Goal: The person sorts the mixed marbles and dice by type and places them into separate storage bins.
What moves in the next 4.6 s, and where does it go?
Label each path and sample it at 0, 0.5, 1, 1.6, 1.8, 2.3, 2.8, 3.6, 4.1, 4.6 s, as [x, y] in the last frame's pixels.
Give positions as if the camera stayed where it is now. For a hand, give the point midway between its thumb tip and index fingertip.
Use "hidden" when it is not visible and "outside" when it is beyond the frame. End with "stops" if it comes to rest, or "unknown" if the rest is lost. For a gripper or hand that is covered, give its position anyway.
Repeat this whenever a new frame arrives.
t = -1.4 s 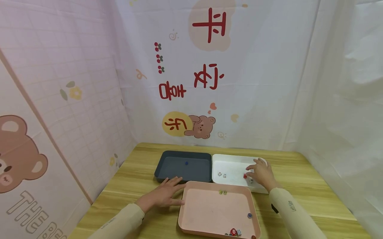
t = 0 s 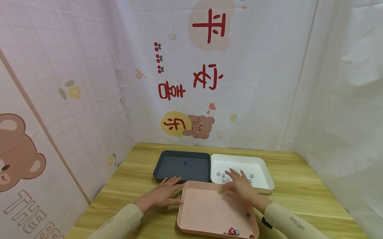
green marble: [224, 192] [224, 192] [222, 191] [216, 175] [214, 169] [209, 168] [203, 168] hidden hidden [205, 160]
right hand: [225, 193] [227, 197] [224, 191] [217, 176] [215, 172] [210, 169] [203, 169] [212, 168] [218, 173] [219, 185]

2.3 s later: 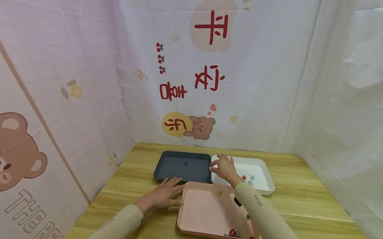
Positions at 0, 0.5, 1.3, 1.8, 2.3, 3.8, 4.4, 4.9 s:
green marble: [210, 169] [204, 169] hidden hidden [206, 161] stops
large red die: [232, 232] [232, 232] [232, 232] [232, 232] [232, 232] [231, 232] [231, 230] [229, 225]
right hand: [211, 170] [204, 170] [212, 169] [219, 175] [220, 186] [230, 237] [229, 235] [228, 227]

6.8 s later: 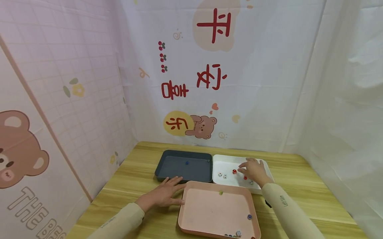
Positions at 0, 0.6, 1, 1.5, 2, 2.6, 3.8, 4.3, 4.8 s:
white die: [238, 233] [238, 233] [238, 233] [238, 233] [238, 233] [237, 230] [237, 191] [246, 178] [249, 171]
right hand: [240, 171] [238, 172] [231, 183] [232, 219] [236, 238] [238, 233] [239, 195] [248, 181] [250, 174]

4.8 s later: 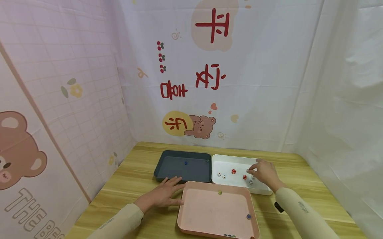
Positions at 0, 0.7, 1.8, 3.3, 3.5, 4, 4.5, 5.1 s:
blue marble: [230, 236] [230, 236] [230, 236] [225, 227] [223, 217] [213, 177] [209, 165] [205, 164]
right hand: [250, 173] [251, 170] [230, 217] [225, 230] [224, 221] [215, 180] [209, 166] [205, 165]

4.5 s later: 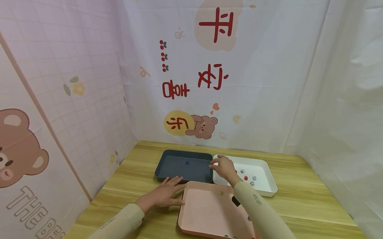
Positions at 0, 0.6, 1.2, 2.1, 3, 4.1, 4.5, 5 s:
right hand: [210, 166] [206, 165] [225, 162] [245, 174] [255, 194] [255, 199] stops

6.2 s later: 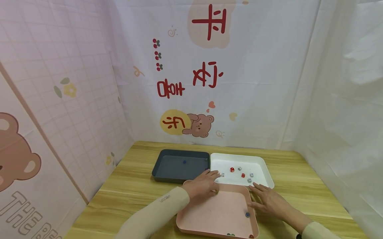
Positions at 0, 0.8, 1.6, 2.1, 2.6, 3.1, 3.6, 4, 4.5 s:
yellow marble: [217, 192] [204, 174] [178, 162] [187, 162] [205, 161] stops
left hand: [216, 196] [204, 175] [177, 164] [177, 159] [196, 162] [225, 179] [239, 198] [246, 210] [249, 219]

